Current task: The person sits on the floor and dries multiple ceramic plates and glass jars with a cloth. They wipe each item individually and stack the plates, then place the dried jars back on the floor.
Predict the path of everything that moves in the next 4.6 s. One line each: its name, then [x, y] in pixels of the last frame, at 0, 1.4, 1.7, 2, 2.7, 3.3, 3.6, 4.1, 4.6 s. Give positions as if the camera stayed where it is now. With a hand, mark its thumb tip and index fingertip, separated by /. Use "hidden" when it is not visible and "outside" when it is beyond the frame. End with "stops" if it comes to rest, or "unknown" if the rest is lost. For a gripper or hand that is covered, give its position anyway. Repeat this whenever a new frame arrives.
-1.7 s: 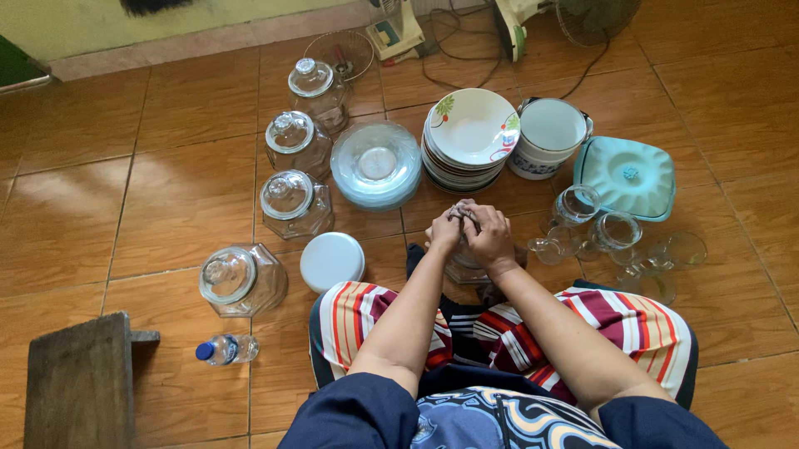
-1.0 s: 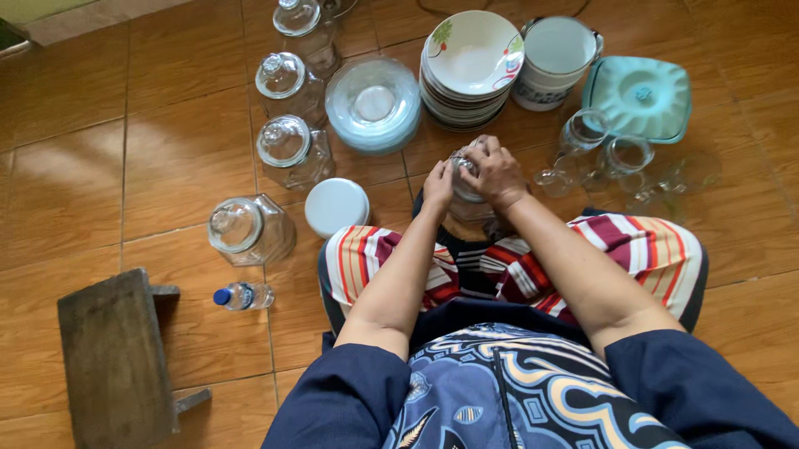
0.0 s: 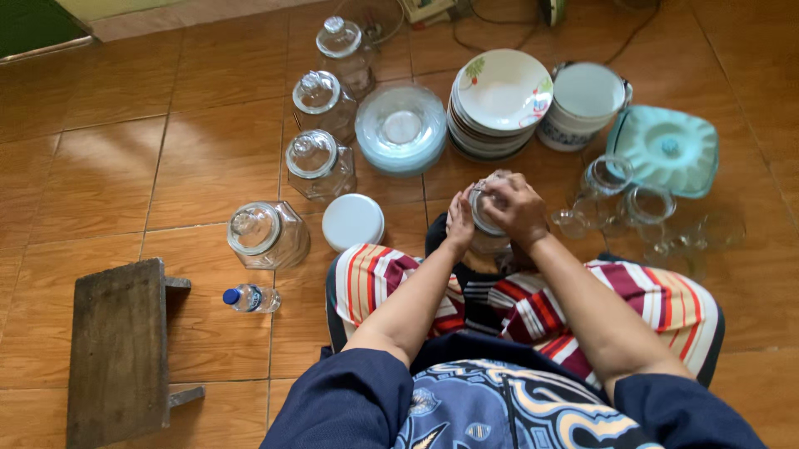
round glass jar lid: [491, 206] [482, 169] [470, 162] [467, 174] [465, 178] [460, 180] [465, 187] [472, 184] [479, 198]
brown drying cloth: [518, 259] [563, 147] [561, 160] [465, 202] [477, 221] [475, 222] [471, 233] [477, 226] [486, 245]
left hand: [463, 199]/[470, 187] [434, 152]/[471, 141] [425, 149]/[459, 138] [439, 161]/[466, 154] [445, 160]/[457, 158] [443, 159]/[456, 157] [452, 163]/[462, 161] [454, 165]/[461, 153] [463, 177]/[461, 159]
right hand: [489, 195]/[491, 184] [622, 149]/[630, 103] [643, 121]/[637, 81] [474, 172]/[472, 153] [467, 190]/[461, 178] [464, 200]/[456, 188] [474, 211]/[469, 192] [476, 194]/[470, 180] [476, 197]/[471, 194]

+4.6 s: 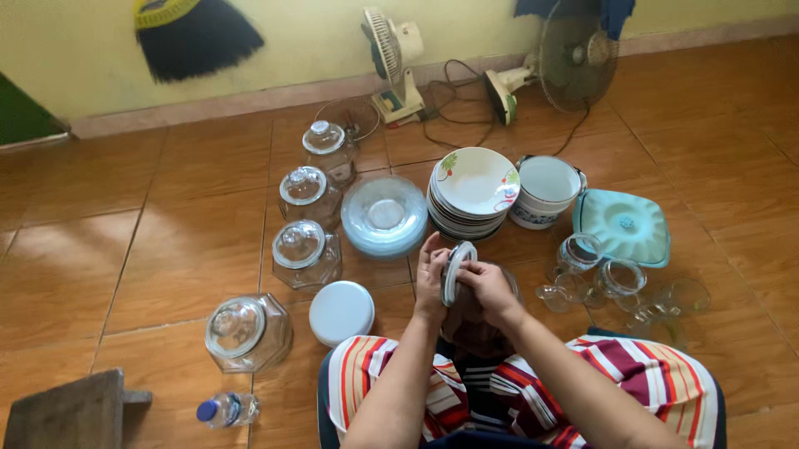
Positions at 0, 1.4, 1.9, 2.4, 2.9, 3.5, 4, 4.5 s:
round glass jar lid: [456, 272] [439, 261] [450, 248] [461, 246] [449, 263] [437, 252] [434, 258] [431, 243]
brown drying cloth: [472, 322] [465, 304] [463, 309] [474, 294] [469, 286] [461, 275] [462, 297] [457, 290]
left hand: [440, 253]/[436, 235] [421, 247]/[427, 232] [415, 240]/[419, 225] [429, 235]/[445, 237] [433, 241]/[453, 237] [403, 244]/[434, 237] [420, 254]/[420, 243] [392, 244]/[410, 237]
right hand: [453, 272]/[448, 268] [448, 261]/[449, 249] [445, 274]/[452, 252] [504, 227]/[494, 234] [450, 241]/[443, 237] [452, 269]/[454, 259] [425, 226]/[429, 226] [467, 237]/[469, 233]

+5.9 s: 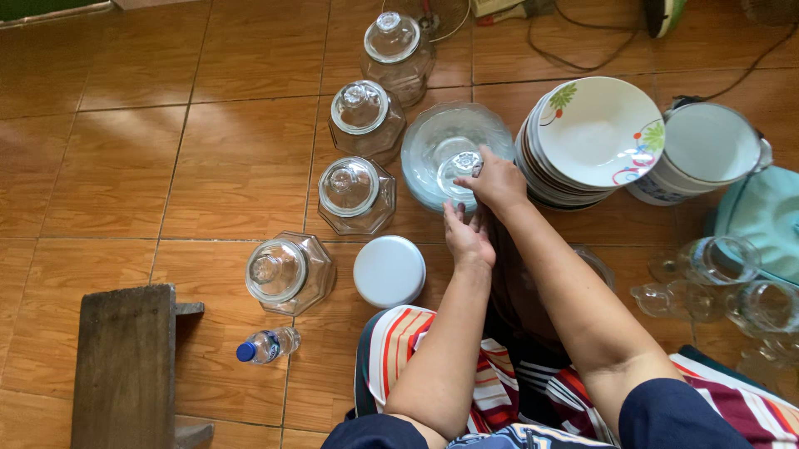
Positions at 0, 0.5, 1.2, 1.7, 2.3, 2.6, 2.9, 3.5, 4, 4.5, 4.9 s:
round glass jar lid: [463, 170] [463, 152] stops
faceted clear glass jar: [564, 289] [564, 289] [552, 271] [607, 264] [576, 268] [586, 268] [598, 277] [629, 308] [619, 299] [615, 285] [609, 281]
brown drying cloth: [514, 281] [613, 343] [566, 313] [585, 345] [717, 331] [617, 334] [589, 316] [586, 333] [579, 328] [582, 323] [574, 316]
left hand: [443, 206]/[448, 201] [518, 212]/[513, 199] [534, 255]/[510, 219] [501, 237]/[546, 222] [476, 249]/[544, 209] [487, 242]/[548, 209] [518, 243]/[558, 227] [561, 287]/[586, 240] [548, 270]/[576, 239] [536, 247]/[571, 239] [531, 240]/[568, 234]
right hand: [457, 183]/[482, 155] [648, 310]/[630, 305] [574, 272]/[601, 237] [653, 297]/[659, 263] [736, 292]/[783, 235] [640, 306]/[631, 275] [595, 253]/[585, 238] [615, 272]/[609, 253] [579, 288]/[568, 280] [578, 285]/[565, 257] [575, 271]/[564, 263]

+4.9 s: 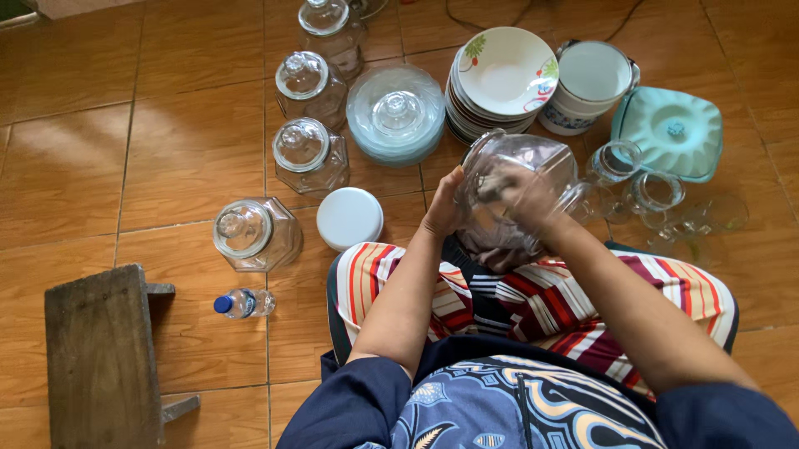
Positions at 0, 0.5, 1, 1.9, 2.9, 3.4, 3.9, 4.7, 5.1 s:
faceted clear glass jar: [519, 190] [518, 190] [520, 179] [514, 177] [535, 153] [565, 144] [548, 153] [554, 155] [544, 154]
brown drying cloth: [499, 224] [500, 223] [502, 220] [500, 223] [503, 236] [510, 233] stops
left hand: [457, 168]/[487, 161] [458, 166]/[485, 159] [466, 167]/[481, 153] [472, 167]/[474, 136] [487, 122]/[480, 83] [440, 107]/[434, 64] [426, 110]/[401, 69] [483, 126]/[467, 88] [490, 141]/[477, 93]
right hand: [493, 186]/[486, 184] [490, 191]/[501, 166] [506, 186]/[494, 181] [496, 187]/[489, 188] [550, 173]/[539, 173] [580, 151]/[564, 173] [590, 155]/[562, 172] [571, 154]/[555, 176] [587, 156]/[565, 176]

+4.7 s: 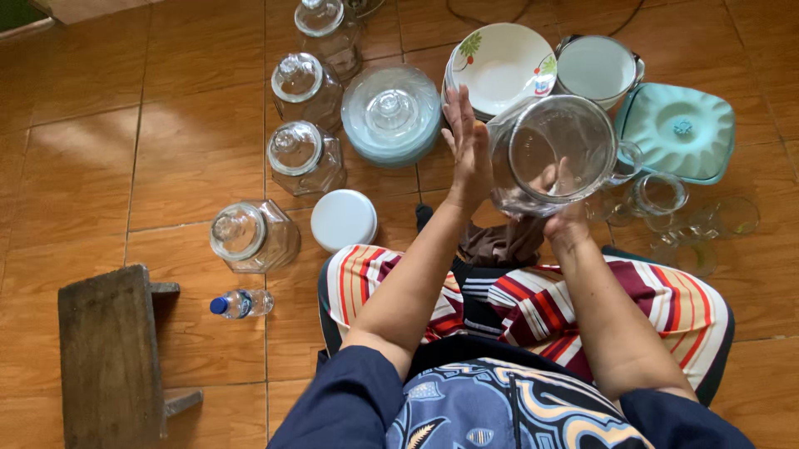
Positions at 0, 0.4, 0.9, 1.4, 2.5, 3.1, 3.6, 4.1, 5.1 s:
faceted clear glass jar: [549, 155] [539, 154] [493, 136] [463, 153] [491, 155] [455, 139] [452, 136] [483, 142] [505, 142]
brown drying cloth: [506, 238] [506, 241] [508, 232] [511, 238] [485, 222] [496, 235] [458, 225] [496, 181] [419, 186]
left hand: [468, 129]/[454, 90] [471, 146]/[461, 95] [437, 164]/[423, 120] [387, 151]/[447, 123] [416, 152]/[465, 137] [386, 146]/[435, 123] [383, 144]/[416, 118] [406, 143]/[449, 121] [422, 143]/[474, 126]
right hand: [567, 153]/[551, 175] [584, 155]/[561, 175] [556, 162]/[537, 174] [537, 205]/[539, 183] [469, 183]/[458, 168] [515, 186]/[539, 162] [420, 192]/[427, 170] [494, 168]/[500, 155] [435, 194]/[430, 175]

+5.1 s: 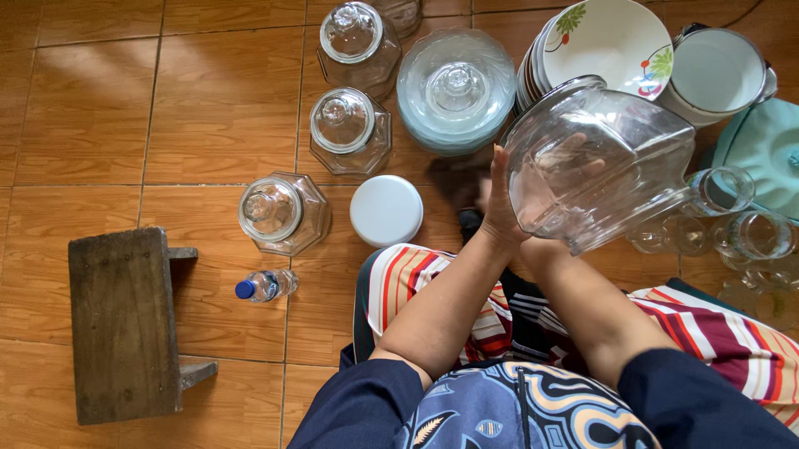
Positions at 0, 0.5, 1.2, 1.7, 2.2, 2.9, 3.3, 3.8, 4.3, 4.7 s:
faceted clear glass jar: [597, 163] [588, 164] [549, 158] [567, 173] [562, 175] [578, 189] [583, 192] [581, 189] [589, 186] [578, 187]
brown drying cloth: [462, 178] [467, 160] [565, 222] [573, 198] [571, 205] [552, 193] [553, 201] [551, 194] [560, 192] [546, 199]
left hand: [493, 149]/[557, 133] [483, 148]/[543, 134] [460, 153]/[522, 136] [480, 168]/[526, 136] [483, 169]/[500, 134] [482, 165]/[541, 150] [495, 165]/[548, 156] [493, 162]/[549, 155] [496, 165]/[555, 154] [490, 167]/[540, 158]
right hand: [479, 190]/[476, 167] [522, 164]/[526, 145] [566, 189]/[575, 177] [567, 213]/[578, 191] [585, 217]/[561, 211] [526, 191]/[524, 168] [535, 192]/[530, 178] [532, 189]/[536, 173] [542, 188]/[544, 166] [540, 185]/[540, 168]

